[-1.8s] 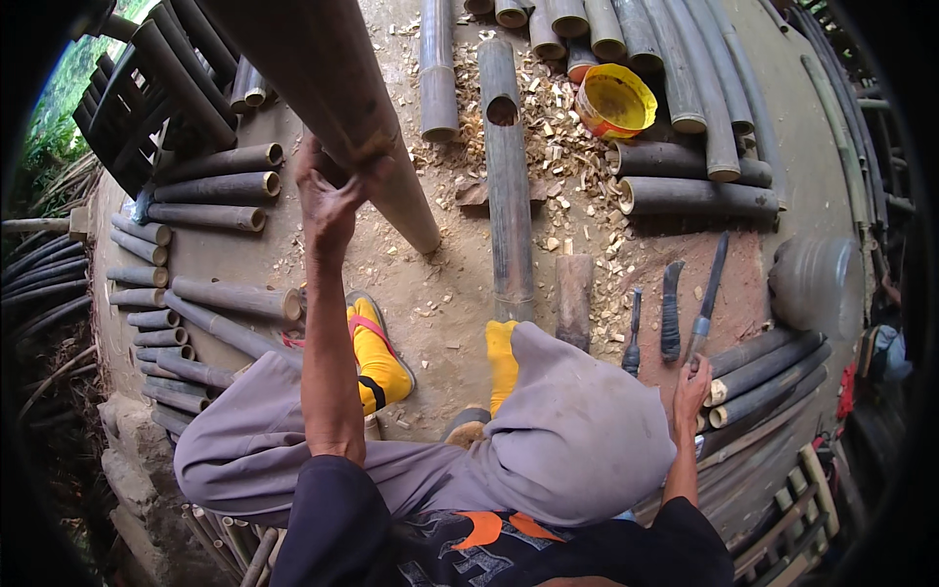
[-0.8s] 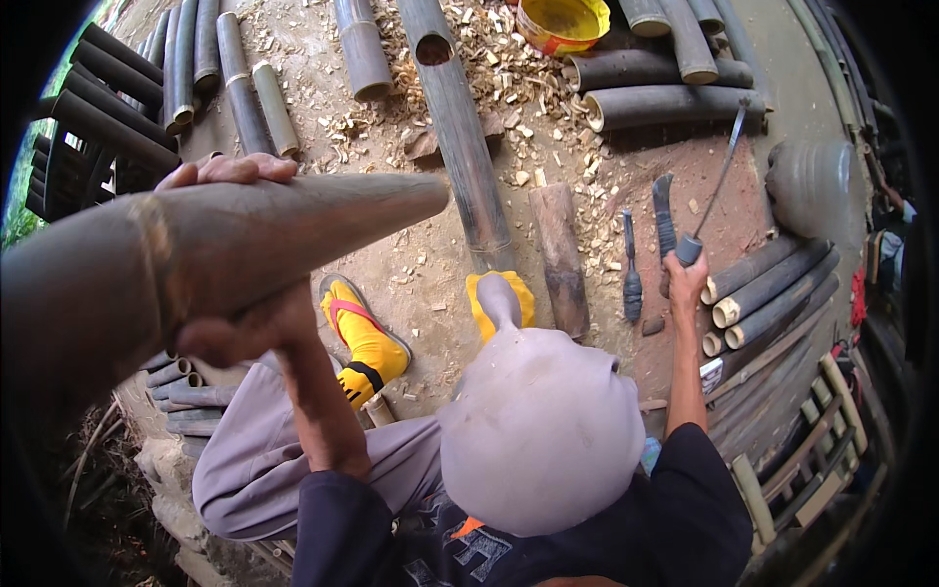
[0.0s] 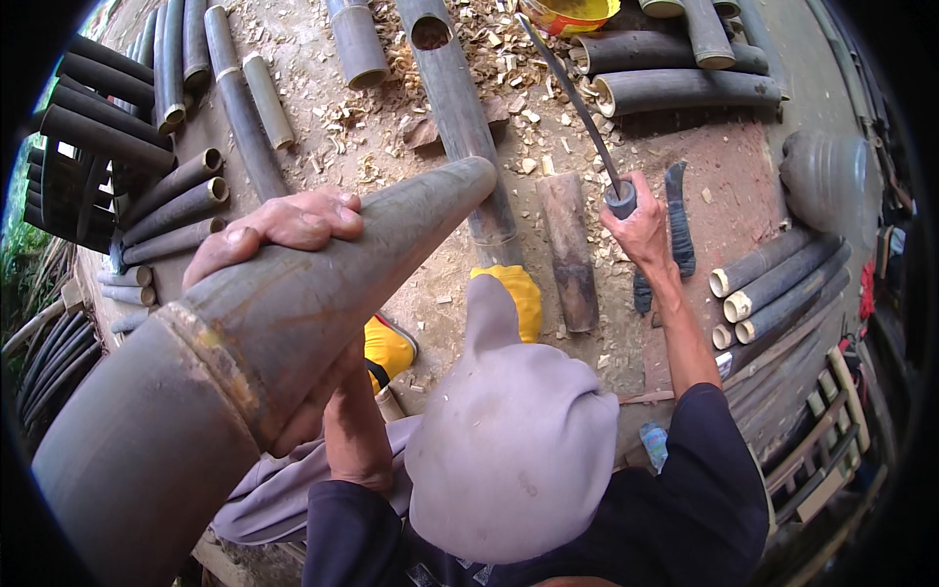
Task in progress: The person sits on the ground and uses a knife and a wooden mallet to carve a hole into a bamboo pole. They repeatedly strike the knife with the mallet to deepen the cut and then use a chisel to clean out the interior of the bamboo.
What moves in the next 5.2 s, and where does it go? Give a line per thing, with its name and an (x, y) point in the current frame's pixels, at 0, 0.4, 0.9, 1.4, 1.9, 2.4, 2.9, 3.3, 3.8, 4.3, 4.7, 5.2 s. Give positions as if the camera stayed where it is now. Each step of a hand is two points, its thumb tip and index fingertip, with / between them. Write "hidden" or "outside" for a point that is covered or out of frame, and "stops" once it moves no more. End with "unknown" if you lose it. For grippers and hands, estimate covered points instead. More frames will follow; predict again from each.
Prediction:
long thick bamboo pole: (301, 301) (294, 310) (285, 309) (311, 199) (299, 203) (260, 73) (306, 96) (286, 62) stops
machete knife: (584, 117) (551, 140) (549, 128) (538, 124) (609, 165) (601, 236) (597, 232) (630, 105) (603, 9) (544, 37) (367, 108) (400, 171)
wooden log mallet: (568, 252) (568, 252) (568, 252) (568, 252) (568, 252) (568, 252) (568, 252) (568, 252) (568, 252) (568, 252) (568, 252) (564, 221)
slender dark bamboo pole: (239, 106) (239, 106) (239, 106) (239, 106) (239, 106) (239, 106) (239, 106) (196, 133) (215, 100) (232, 92) stops
left hand: (297, 487)/(238, 235) (298, 476)/(239, 244) (297, 450)/(242, 238) (334, 373)/(255, 255) (296, 354)/(257, 262) (437, 132)/(397, 101) (350, 148)/(312, 150) (273, 208)/(255, 229) (280, 188)/(263, 182) (536, 175)/(518, 130) (401, 154)/(406, 160) (369, 193)/(348, 202)
right hand: (607, 202)/(620, 184) (610, 203)/(621, 178) (616, 191)/(623, 165) (617, 166)/(622, 136) (683, 205)/(689, 193) (619, 305)/(632, 289) (619, 303)/(636, 290) (668, 196)/(680, 149) (680, 43)/(664, 19) (617, 138)/(636, 98) (565, 285)/(598, 244) (561, 267)/(592, 235)

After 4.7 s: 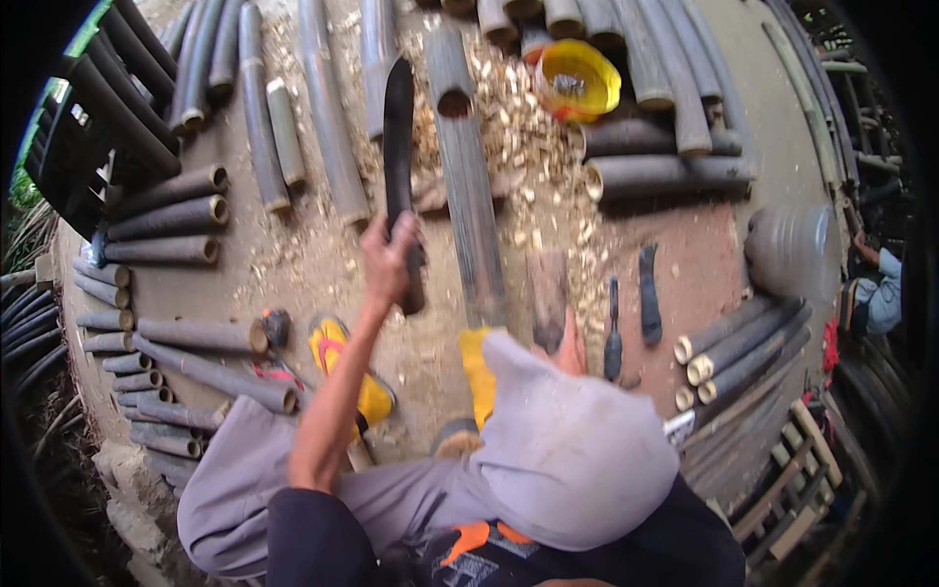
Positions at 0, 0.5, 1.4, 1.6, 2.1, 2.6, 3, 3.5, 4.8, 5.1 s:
machete knife: (398, 169) (408, 235) (398, 229) (402, 230) (407, 233) (398, 236) (396, 237) (398, 236) (406, 266) (411, 269)
wooden log mallet: (547, 301) (551, 295) (485, 215) (482, 145) (486, 190) (509, 246) (545, 328) (560, 246) (553, 304) (571, 297)
left hand: (411, 216)/(412, 222) (370, 247)/(347, 253) (374, 236)/(350, 238) (374, 239)/(348, 245) (382, 245)/(367, 243) (380, 213)/(364, 227) (387, 216)/(366, 182) (342, 268)/(339, 258) (369, 309)/(361, 298) (349, 290)/(343, 273)
right hand: (539, 352)/(571, 315) (537, 335)/(565, 307) (498, 262)/(492, 197) (484, 201)/(482, 99) (503, 204)/(508, 165) (517, 286)/(535, 248) (563, 369)/(588, 339) (576, 310)/(599, 242) (556, 352)/(583, 317) (557, 348)/(599, 312)

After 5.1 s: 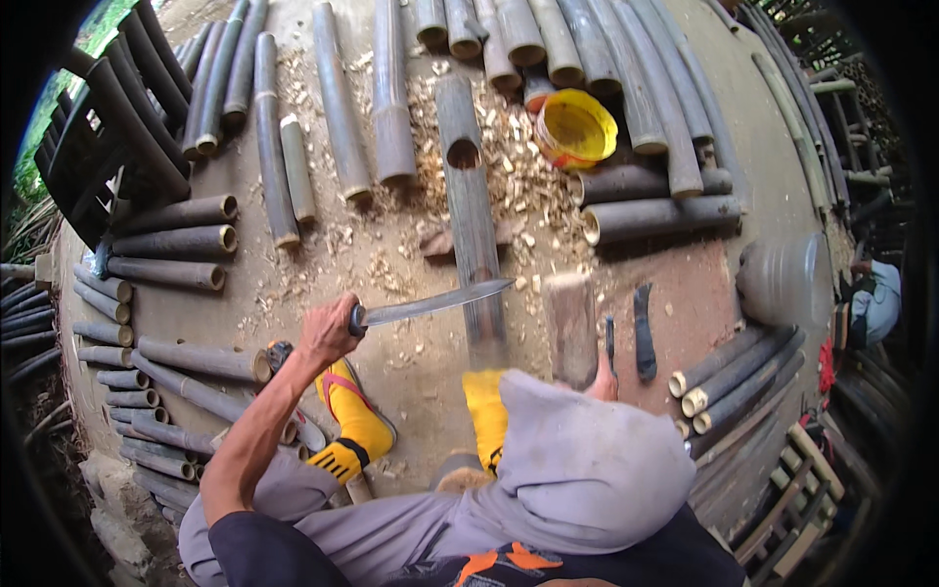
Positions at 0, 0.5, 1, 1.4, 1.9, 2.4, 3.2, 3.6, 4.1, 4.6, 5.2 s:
machete knife: (418, 307) (419, 333) (417, 327) (418, 327) (418, 325) (419, 322) (421, 312) (419, 309) (418, 308) (424, 303) (421, 317)
wooden log mallet: (571, 335) (542, 338) (542, 330) (541, 330) (541, 329) (521, 394) (510, 329) (505, 327) (450, 417) (492, 434) (554, 358)
left hand: (357, 324)/(353, 307) (357, 335)/(355, 329) (356, 328)/(356, 320) (357, 325)/(356, 318) (358, 322)/(355, 316) (355, 316)/(356, 310) (356, 308)/(358, 300) (356, 309)/(357, 303) (355, 302)/(359, 292) (368, 303)/(371, 292) (363, 333)/(363, 317)
right hand: (557, 383)/(597, 349) (533, 387)/(569, 348) (537, 377)/(567, 340) (537, 378)/(569, 338) (541, 377)/(568, 340) (558, 372)/(541, 347) (542, 330)/(528, 295) (543, 348)/(526, 323) (509, 405)/(480, 370) (533, 384)/(496, 369) (549, 398)/(582, 367)

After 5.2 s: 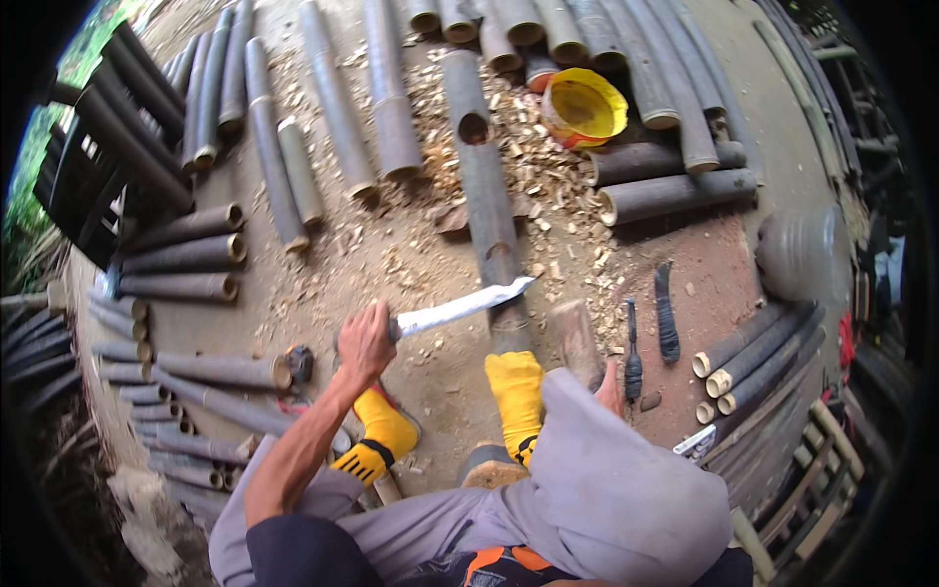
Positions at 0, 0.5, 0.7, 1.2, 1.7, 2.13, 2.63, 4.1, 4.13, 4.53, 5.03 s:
machete knife: (443, 313) (459, 345) (457, 316) (427, 257) (426, 257) (432, 260) (440, 259) (436, 296) (439, 296) (435, 304) (443, 313)
wooden log mallet: (578, 349) (582, 360) (595, 341) (596, 293) (531, 244) (519, 204) (557, 147) (576, 320) (578, 325) (594, 342) (587, 332)
left hand: (384, 330)/(383, 315) (420, 398)/(406, 371) (398, 355)/(394, 329) (369, 274)/(360, 264) (373, 274)/(367, 263) (372, 274)/(372, 264) (373, 278)/(376, 266) (395, 333)/(392, 321) (391, 328)/(387, 317) (379, 323)/(374, 311) (380, 312)/(377, 301)
right hand: (574, 391)/(607, 358) (575, 407)/(605, 356) (581, 385)/(617, 334) (585, 331)/(624, 263) (550, 286)/(527, 212) (532, 263)/(510, 185) (530, 208)/(522, 125) (565, 345)/(600, 297) (568, 352)/(599, 309) (579, 370)/(604, 341) (580, 376)/(606, 333)

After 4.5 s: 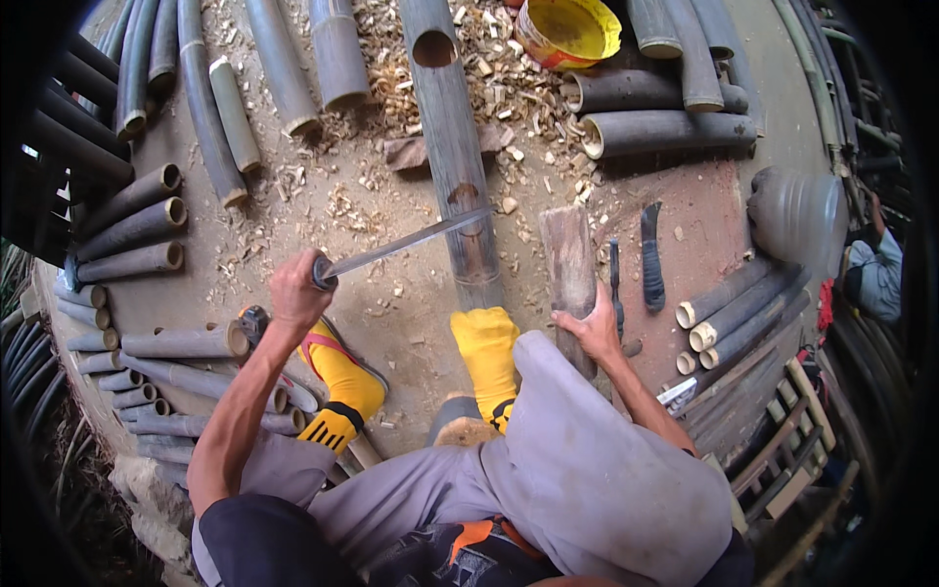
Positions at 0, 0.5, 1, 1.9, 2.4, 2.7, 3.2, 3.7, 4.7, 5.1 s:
machete knife: (389, 248) (399, 257) (396, 251) (398, 238) (404, 237) (381, 225) (324, 214) (382, 199) (376, 202) (373, 199)
wooden log mallet: (572, 283) (564, 275) (499, 392) (487, 270) (489, 355) (511, 233) (596, 236) (552, 222) (538, 208) (496, 159)
left hand: (329, 277)/(322, 264) (329, 264)/(324, 253) (326, 250)/(325, 240) (327, 244)/(326, 233) (328, 243)/(327, 231) (314, 259)/(317, 241) (315, 230)/(311, 206) (318, 230)/(303, 222) (308, 225)/(298, 219) (311, 225)/(305, 218)
right hand: (555, 316)/(582, 282) (557, 325)/(586, 276) (531, 339)/(513, 328) (531, 299)/(514, 260) (533, 313)/(517, 272) (543, 279)/(549, 215) (579, 275)/(620, 221) (550, 268)/(584, 180) (541, 256)/(566, 164) (518, 210)/(500, 107)

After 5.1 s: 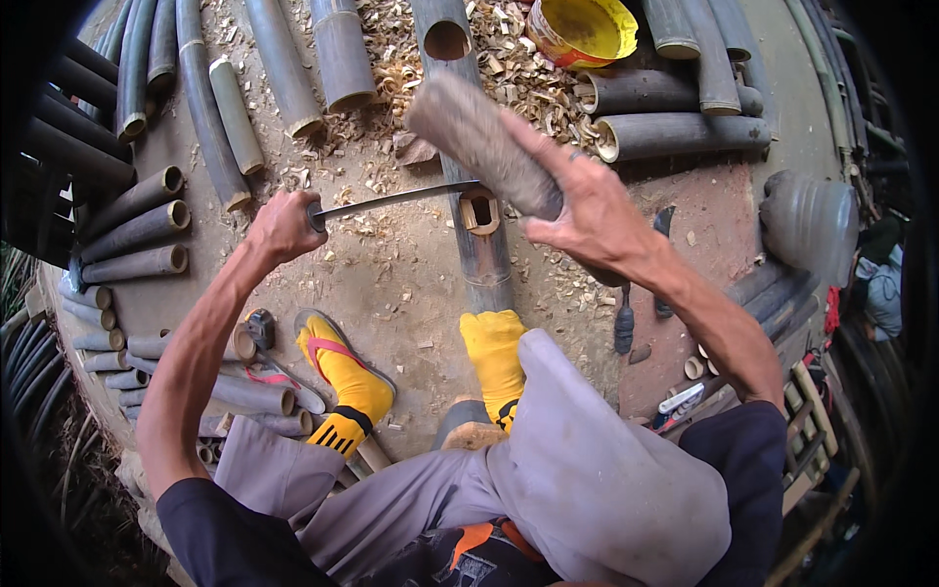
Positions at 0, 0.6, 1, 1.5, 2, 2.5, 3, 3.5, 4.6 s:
machete knife: (381, 201) (383, 205) (385, 208) (387, 213) (386, 215) (402, 215) (400, 254) (400, 246) (405, 240)
wooden log mallet: (511, 169) (543, 93) (511, 82) (528, 84) (489, 198) (588, 242) (574, 272) (504, 294) (506, 313)
left hand: (317, 229)/(312, 221) (318, 233)/(316, 217) (317, 236)/(313, 225) (320, 238)/(317, 230) (323, 245)/(316, 237) (335, 245)/(328, 231) (329, 258)/(326, 250) (326, 254)/(325, 243) (327, 247)/(327, 237)
right hand: (533, 222)/(516, 114) (514, 178)/(528, 34) (498, 135)/outside (487, 147)/outside (524, 245)/(488, 160) (569, 278)/(613, 211) (562, 308)/(601, 248) (545, 326)/(524, 271) (540, 296)/(537, 240)

